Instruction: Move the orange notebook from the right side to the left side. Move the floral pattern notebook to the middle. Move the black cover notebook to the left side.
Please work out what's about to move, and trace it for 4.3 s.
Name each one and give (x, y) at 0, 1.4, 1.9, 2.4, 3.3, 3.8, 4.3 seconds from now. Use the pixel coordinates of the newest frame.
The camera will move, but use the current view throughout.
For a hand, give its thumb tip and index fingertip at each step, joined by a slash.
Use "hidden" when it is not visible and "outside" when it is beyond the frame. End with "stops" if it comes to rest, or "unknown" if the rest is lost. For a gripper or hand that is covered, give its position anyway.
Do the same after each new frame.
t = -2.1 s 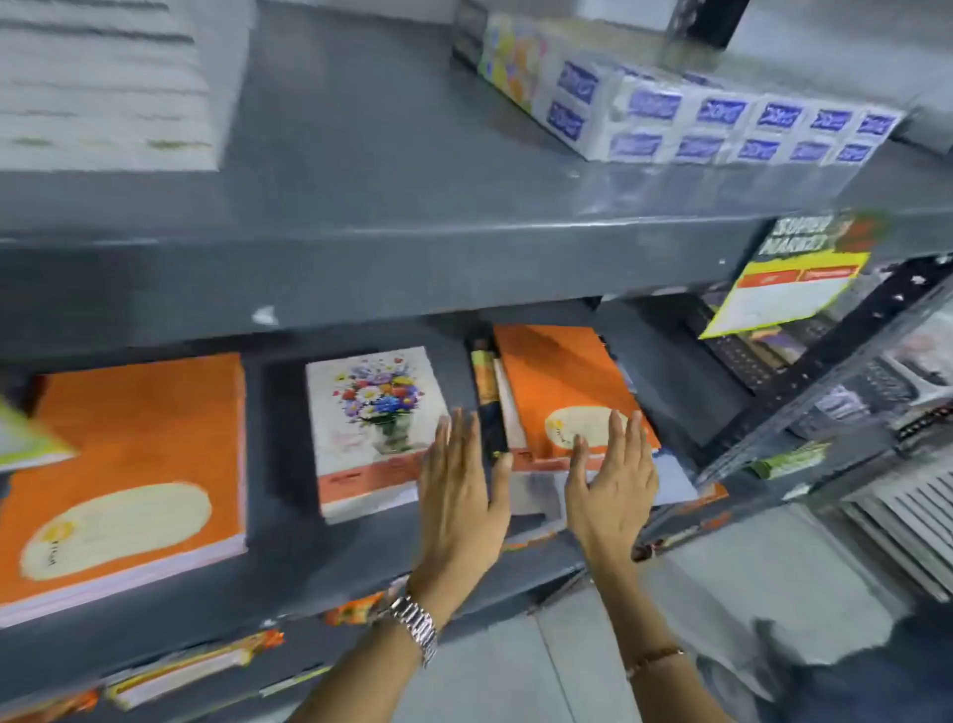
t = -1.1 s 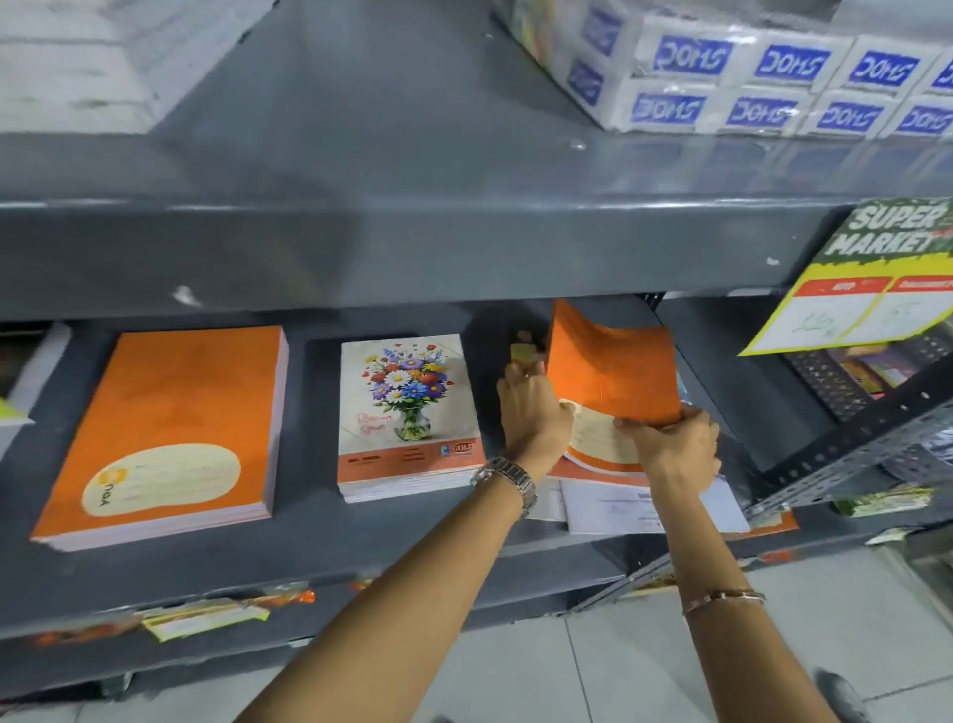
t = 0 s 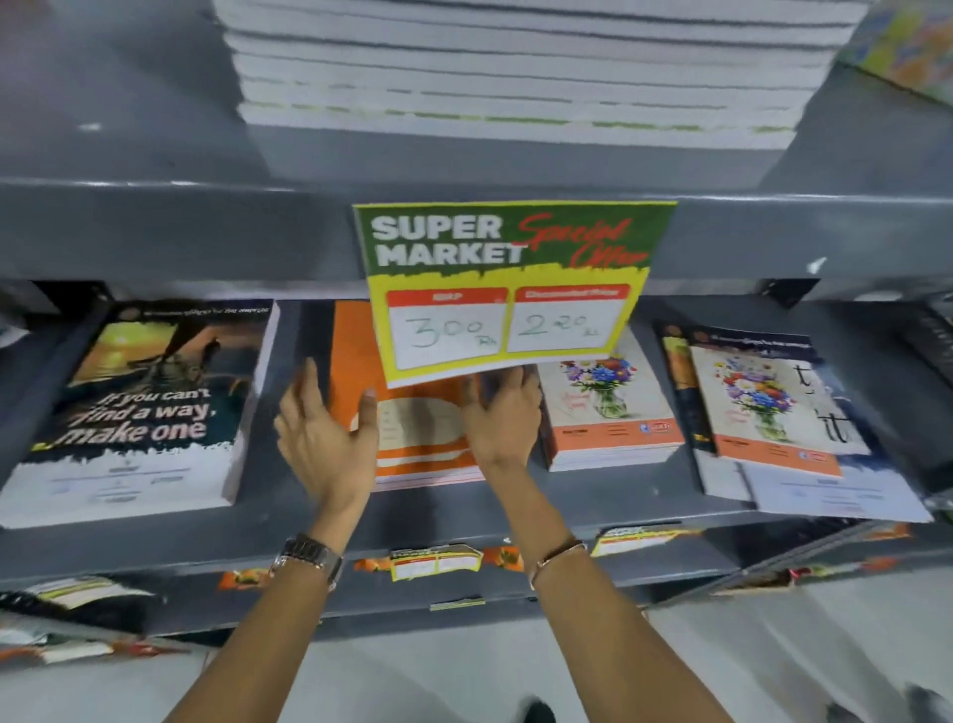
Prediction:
floral pattern notebook: (759, 405) (771, 379) (602, 374) (597, 380) stops
"Present is a gift" notebook: (826, 440) (826, 440) (826, 440) (826, 440) (828, 417) (543, 347) (129, 371)
left hand: (370, 390)/(308, 366) (582, 485)/(514, 458) (575, 485)/(514, 464) (595, 509)/(545, 458) (759, 439)/(739, 416) unknown
right hand: (469, 371)/(502, 368) (826, 389)/(837, 390) (653, 382)/(663, 391) (741, 397)/(743, 400) (875, 451)/(912, 459) (637, 335)/(632, 322) (264, 391)/(259, 378)

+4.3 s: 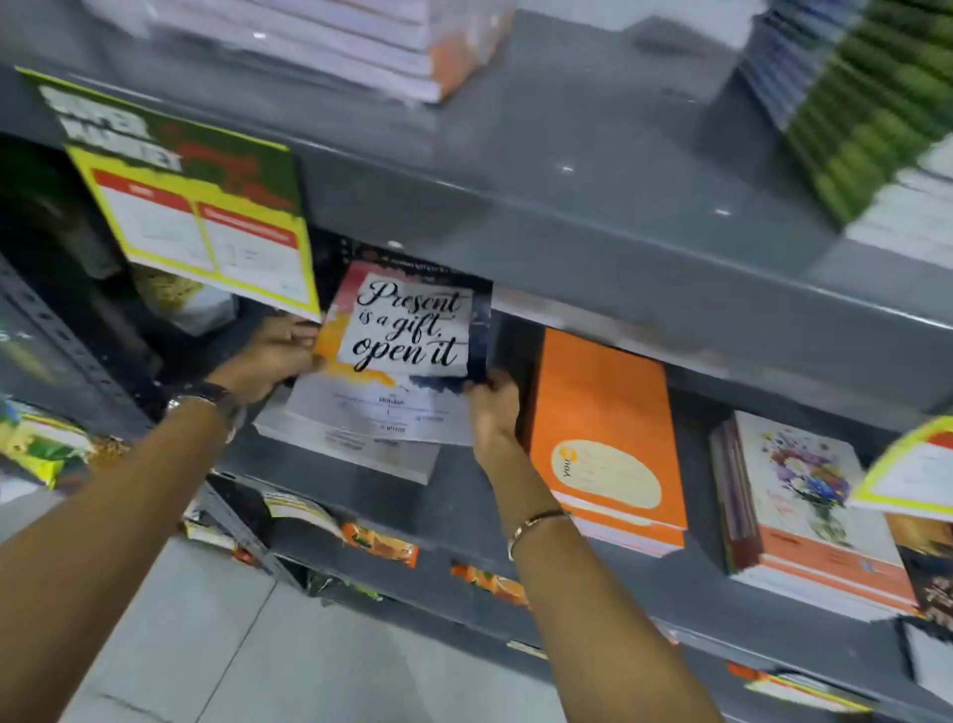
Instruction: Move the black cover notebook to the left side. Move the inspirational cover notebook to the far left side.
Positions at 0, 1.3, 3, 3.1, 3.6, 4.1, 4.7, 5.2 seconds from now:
"Present is a gift" notebook: (399, 343) hidden (348, 435) (348, 435) (348, 435) hidden hidden hidden
dark "find a way" notebook: (931, 589) (915, 581) (450, 328) (419, 338) (401, 367) (385, 360) (380, 368) (376, 368)
left hand: (318, 376)/(327, 342) outside (379, 341)/(382, 316) (340, 350)/(337, 326) (268, 366)/(280, 358) (237, 376)/(254, 358) (255, 406)/(261, 379) (251, 431)/(253, 406)
right hand: (473, 390)/(469, 376) outside (511, 367)/(523, 348) (466, 372)/(484, 357) (467, 406)/(471, 400) (431, 422)/(436, 415) (416, 429)/(445, 404) (407, 467)/(426, 440)

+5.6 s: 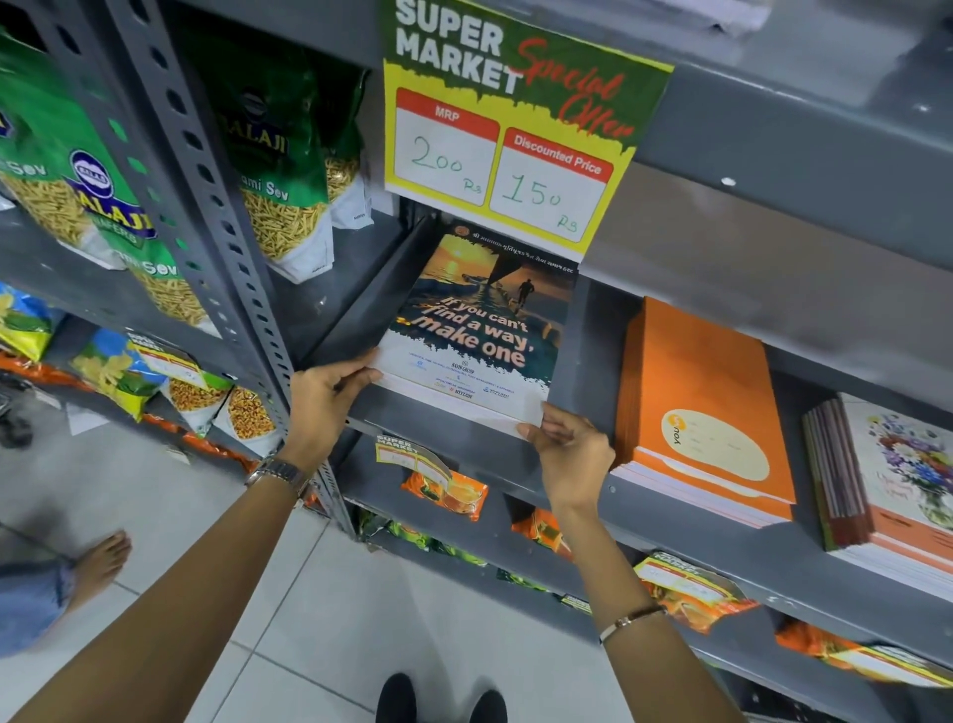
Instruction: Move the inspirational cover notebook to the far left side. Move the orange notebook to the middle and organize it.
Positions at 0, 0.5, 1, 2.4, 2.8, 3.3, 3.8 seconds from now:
floral pattern notebook: (905, 474) (905, 474) (905, 474) (905, 474) (896, 469) (846, 463) (843, 461)
left hand: (374, 376)/(369, 355) (388, 322)/(390, 319) (489, 307)/(488, 269) (663, 416)/(629, 380) (911, 465)/(871, 415) (875, 478)/(851, 442) (877, 487)/(853, 454)
right hand: (525, 426)/(543, 406) (521, 387)/(538, 375) (659, 390)/(675, 373) (796, 475)/(791, 465) outside outside outside

